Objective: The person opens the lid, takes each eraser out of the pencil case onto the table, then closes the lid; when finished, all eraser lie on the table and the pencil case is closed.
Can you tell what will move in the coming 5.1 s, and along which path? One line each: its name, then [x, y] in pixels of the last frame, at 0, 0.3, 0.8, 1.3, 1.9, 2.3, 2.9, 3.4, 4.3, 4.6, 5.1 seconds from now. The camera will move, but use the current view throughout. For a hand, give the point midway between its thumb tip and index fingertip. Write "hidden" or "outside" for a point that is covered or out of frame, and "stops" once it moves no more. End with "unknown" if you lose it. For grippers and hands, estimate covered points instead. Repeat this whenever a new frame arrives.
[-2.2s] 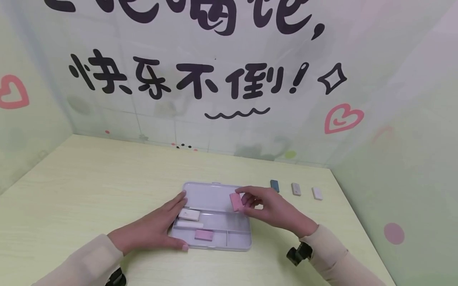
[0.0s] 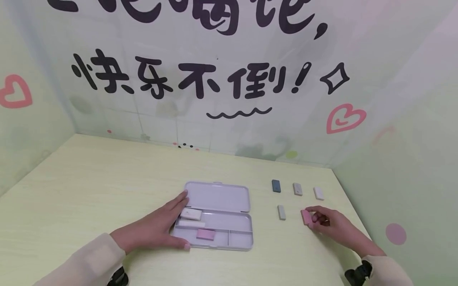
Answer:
lilac-pink eraser: [205, 234] [205, 234] [205, 234] [205, 234] [204, 234] [204, 237] [204, 236] [206, 225] [244, 211] [280, 211] [320, 216]
right hand: [309, 221] [310, 217] [275, 213] [222, 233] [206, 236] [204, 240] [204, 238] [206, 227] [244, 216] [280, 214] [322, 219]

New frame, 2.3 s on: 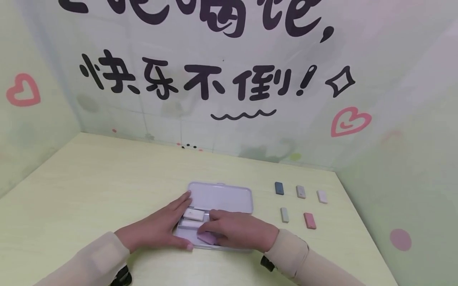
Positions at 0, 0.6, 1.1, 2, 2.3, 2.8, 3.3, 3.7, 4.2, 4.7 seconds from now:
lilac-pink eraser: [207, 238] [207, 237] [209, 226] [247, 213] [283, 213] [324, 219] [333, 225] [334, 226] [334, 226] hidden
right hand: [207, 241] [207, 239] [210, 228] [248, 217] [283, 216] [326, 222] [336, 229] [337, 229] [337, 228] [312, 208]

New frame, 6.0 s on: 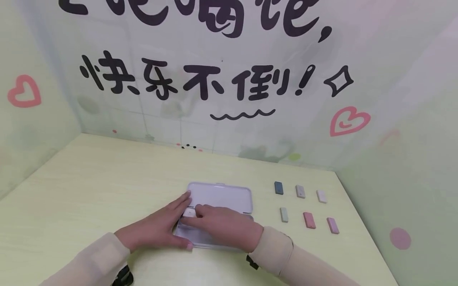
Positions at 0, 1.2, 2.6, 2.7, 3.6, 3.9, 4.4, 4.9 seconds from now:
long white eraser: hidden hidden [215, 209] [222, 213] [289, 247] [291, 253] stops
right hand: [194, 227] [196, 224] [218, 213] [225, 217] [294, 250] [295, 256] [297, 259] [297, 260]

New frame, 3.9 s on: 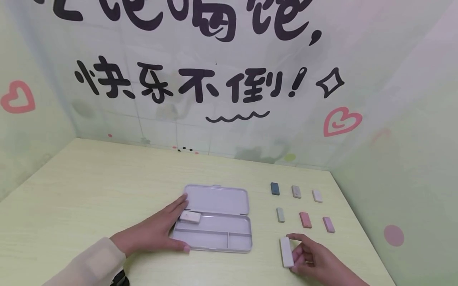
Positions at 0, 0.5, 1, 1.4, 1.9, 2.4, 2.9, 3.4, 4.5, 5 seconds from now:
right hand: [291, 254] [294, 258] [294, 259] [296, 251] [251, 220] [204, 215] [192, 214] [187, 219] [191, 219] [195, 213]

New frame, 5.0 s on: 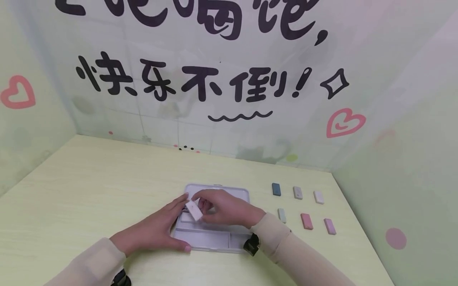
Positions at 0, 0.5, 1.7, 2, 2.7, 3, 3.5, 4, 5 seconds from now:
white eraser with printed mark: [194, 210] [201, 207] [297, 229] [314, 243] [321, 260] [322, 261] [322, 261] [319, 254] [319, 254]
right hand: [196, 212] [203, 210] [299, 233] [317, 246] [325, 265] [325, 266] [325, 266] [313, 237] [199, 216]

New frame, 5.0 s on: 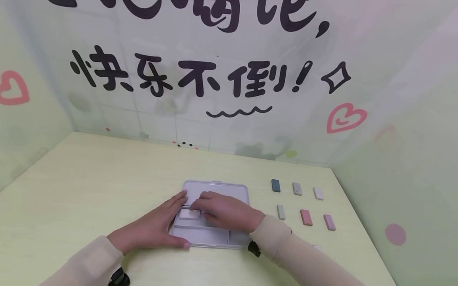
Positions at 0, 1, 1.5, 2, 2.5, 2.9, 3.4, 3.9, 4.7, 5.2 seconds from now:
plain pinkish-white eraser: [190, 214] [190, 217] [191, 216] [195, 204] [193, 200] [203, 202] [241, 208] [292, 219] [339, 250] [344, 258]
right hand: [198, 214] [191, 219] [192, 218] [196, 207] [193, 204] [203, 206] [242, 213] [292, 222] [341, 255] [346, 262]

